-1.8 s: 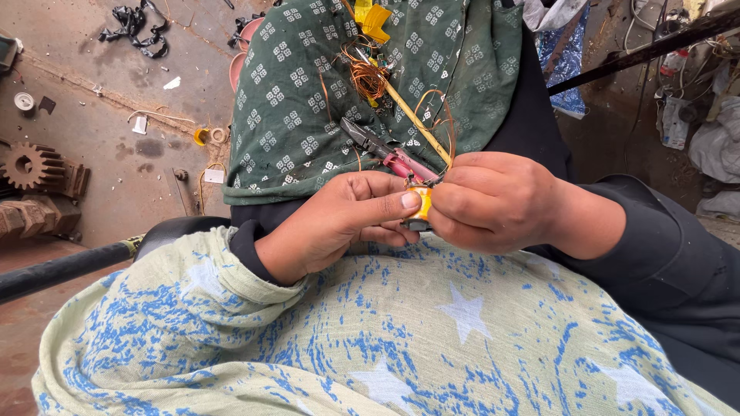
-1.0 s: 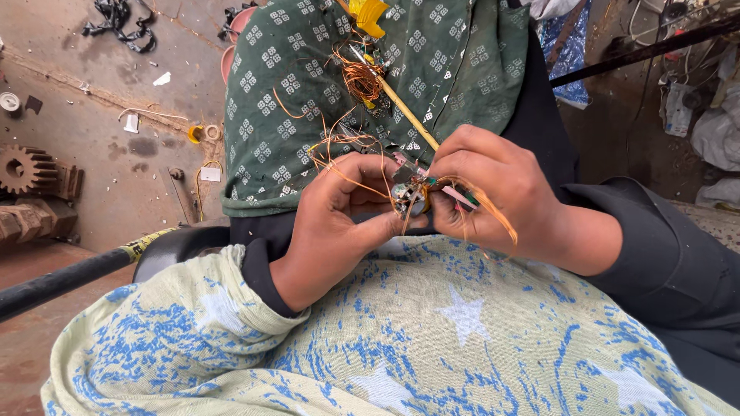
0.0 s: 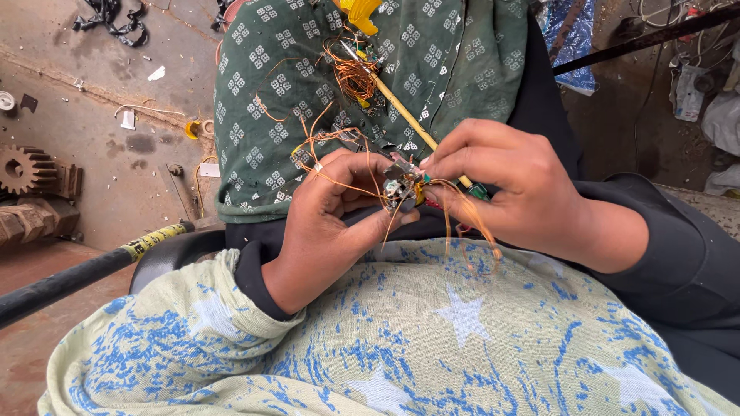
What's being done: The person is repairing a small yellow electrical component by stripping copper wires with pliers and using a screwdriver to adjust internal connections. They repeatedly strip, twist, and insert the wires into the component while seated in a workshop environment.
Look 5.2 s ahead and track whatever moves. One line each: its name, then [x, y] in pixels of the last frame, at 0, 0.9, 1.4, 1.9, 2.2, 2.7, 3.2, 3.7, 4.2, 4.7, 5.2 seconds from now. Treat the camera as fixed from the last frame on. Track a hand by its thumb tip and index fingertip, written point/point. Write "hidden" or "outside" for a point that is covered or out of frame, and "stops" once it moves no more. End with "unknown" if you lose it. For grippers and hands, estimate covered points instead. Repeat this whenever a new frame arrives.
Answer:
small yellow component with copper wires: [405, 191] [403, 183] [407, 191] [459, 121] [427, 10] [335, 50] [308, 57] [358, 88] [362, 91] [350, 79] [327, 67]
long yellow screwdriver with green handle: [421, 132] [421, 132] [421, 132] [421, 132] [436, 157] [461, 144] [506, 118] [517, 219] [533, 197] [496, 188] [449, 179]
left hand: [405, 215]/[394, 170] [390, 206]/[385, 153] [415, 214]/[403, 170] [446, 144]/[447, 75] [407, 30]/outside [310, 61]/[322, 11] [303, 74]/[282, 25] [355, 97]/[363, 69] [354, 98]/[355, 66] [358, 96]/[336, 61] [338, 82]/[321, 60]
right hand: [433, 196]/[436, 175] [434, 178]/[422, 165] [430, 197]/[432, 178] [517, 149]/[510, 129] [467, 184]/[478, 157] [504, 197]/[506, 170] [576, 244]/[574, 168] [606, 297]/[574, 236] [617, 288]/[589, 227] [573, 279]/[549, 228] [519, 274]/[503, 219]

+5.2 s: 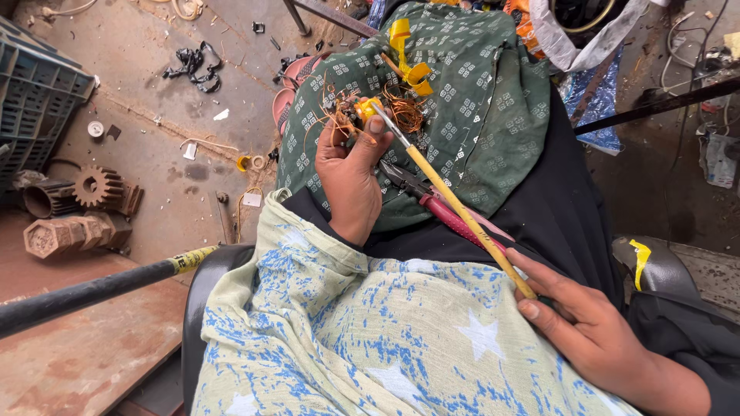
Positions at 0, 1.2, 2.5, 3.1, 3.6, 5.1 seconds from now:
small yellow component with copper wires: [364, 111] [346, 112] [340, 110] [349, 129] [345, 121] [341, 136]
long yellow screwdriver with green handle: [465, 215] [473, 216] [451, 210] [468, 215] [451, 207] [456, 216]
left hand: [373, 123]/[359, 105] [352, 126]/[333, 93] [349, 129]/[324, 110] [369, 135]/[346, 96] [326, 126]/[346, 92] [352, 138]/[343, 103]
right hand: [528, 310]/[515, 257] [542, 315]/[528, 258] [519, 307]/[510, 259] [552, 321]/[534, 268] [529, 304]/[516, 252] [548, 311]/[523, 254]

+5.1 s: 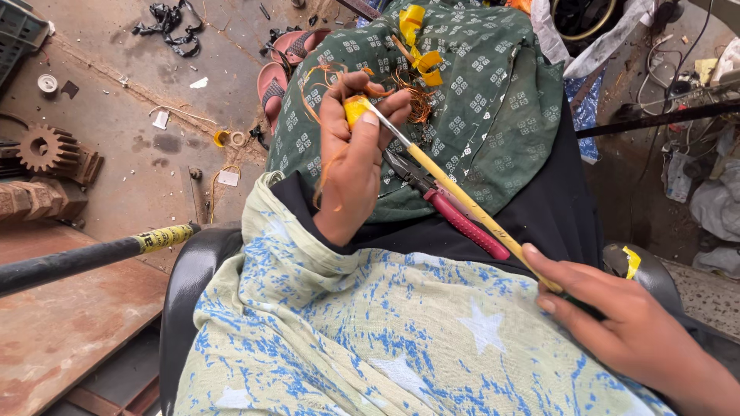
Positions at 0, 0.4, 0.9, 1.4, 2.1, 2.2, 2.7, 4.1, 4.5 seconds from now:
small yellow component with copper wires: [356, 111] [343, 108] [407, 130] [449, 158] [464, 170] [466, 168] [458, 159] [432, 155] [441, 170]
long yellow screwdriver with green handle: [471, 205] [450, 200] [527, 147] [549, 218] stops
curled strand of copper wire: hidden hidden hidden hidden hidden hidden hidden [524, 154] [489, 153]
left hand: [368, 115]/[362, 77] [351, 118]/[342, 88] [404, 138]/[413, 92] [443, 169]/[468, 122] [465, 180]/[484, 152] [465, 174]/[484, 147] [447, 153]/[471, 152] [427, 144]/[451, 148] [434, 158]/[458, 159]
right hand: [544, 307]/[525, 250] [510, 285]/[503, 244] [567, 246]/[580, 196] [541, 231]/[532, 200] [489, 191]/[492, 183] [486, 192]/[492, 185] [497, 190]/[500, 183] [519, 185]/[531, 177] [497, 169]/[501, 157]

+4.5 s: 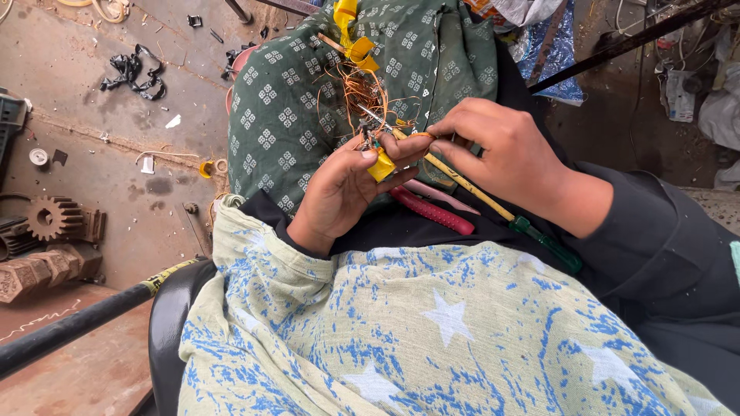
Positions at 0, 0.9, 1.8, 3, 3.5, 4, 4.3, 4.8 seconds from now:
small yellow component with copper wires: [379, 163] [371, 162] [326, 119] [401, 156] [406, 164] [406, 163] [402, 153] [413, 158]
curled strand of copper wire: [416, 135] [419, 154] [510, 70] [514, 49] stops
left hand: [368, 153]/[394, 147] [366, 155]/[388, 143] [313, 120]/[321, 93] [395, 174]/[390, 132] [405, 183]/[397, 139] [395, 169]/[402, 134] [404, 173]/[399, 123] [409, 173]/[423, 147]
right hand: [438, 147]/[439, 134] [429, 143]/[435, 135] [528, 55]/[549, 51] [421, 176]/[428, 137] [425, 163]/[426, 152] [433, 154]/[424, 151] [427, 161]/[421, 150] [434, 161]/[434, 145]

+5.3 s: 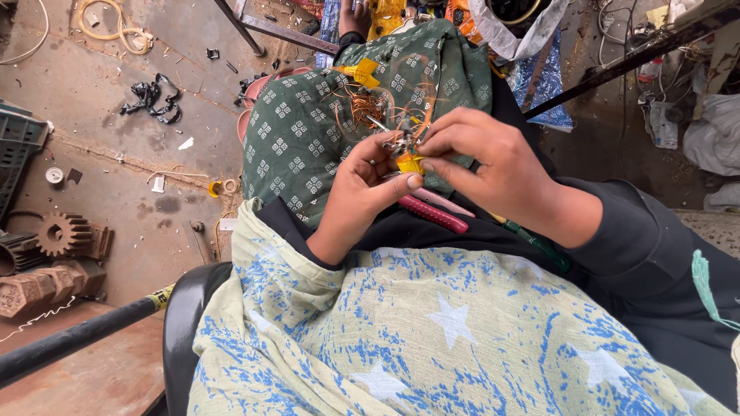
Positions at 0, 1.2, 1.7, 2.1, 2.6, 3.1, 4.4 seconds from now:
small yellow component with copper wires: [408, 161] [407, 168] [409, 174] [419, 188] [409, 186] [404, 179] [411, 177]
left hand: [414, 178]/[411, 138] [405, 176]/[412, 152] [393, 163]/[414, 152] [398, 175]/[426, 162] [389, 170]/[418, 159] [394, 171]/[412, 157] [405, 180]/[407, 155]
right hand: [430, 164]/[427, 149] [439, 161]/[437, 130] [435, 174]/[433, 156] [450, 161]/[438, 154] [444, 177]/[440, 163] [442, 189]/[442, 179] [449, 197]/[446, 186]

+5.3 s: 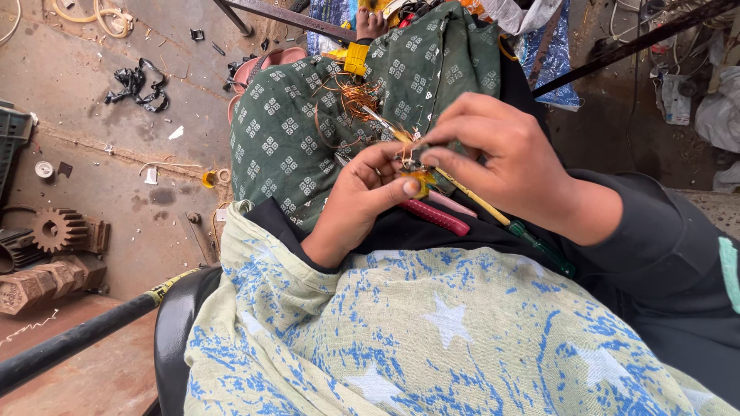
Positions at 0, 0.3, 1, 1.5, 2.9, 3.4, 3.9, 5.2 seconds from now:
small yellow component with copper wires: [417, 176] [409, 164] [413, 168] [408, 166] [407, 160] [406, 165] [406, 166] [408, 172]
left hand: [412, 183]/[414, 149] [403, 175]/[403, 141] [399, 172]/[415, 143] [406, 180]/[403, 141] [409, 180]/[405, 143] [403, 180]/[392, 142] [410, 190]/[398, 153] [413, 194]/[400, 153]
right hand: [428, 160]/[428, 142] [420, 164]/[434, 140] [442, 155]/[440, 140] [431, 172]/[427, 153] [429, 177]/[415, 167] [428, 171]/[427, 164] [428, 191]/[409, 175] [430, 186]/[426, 176]

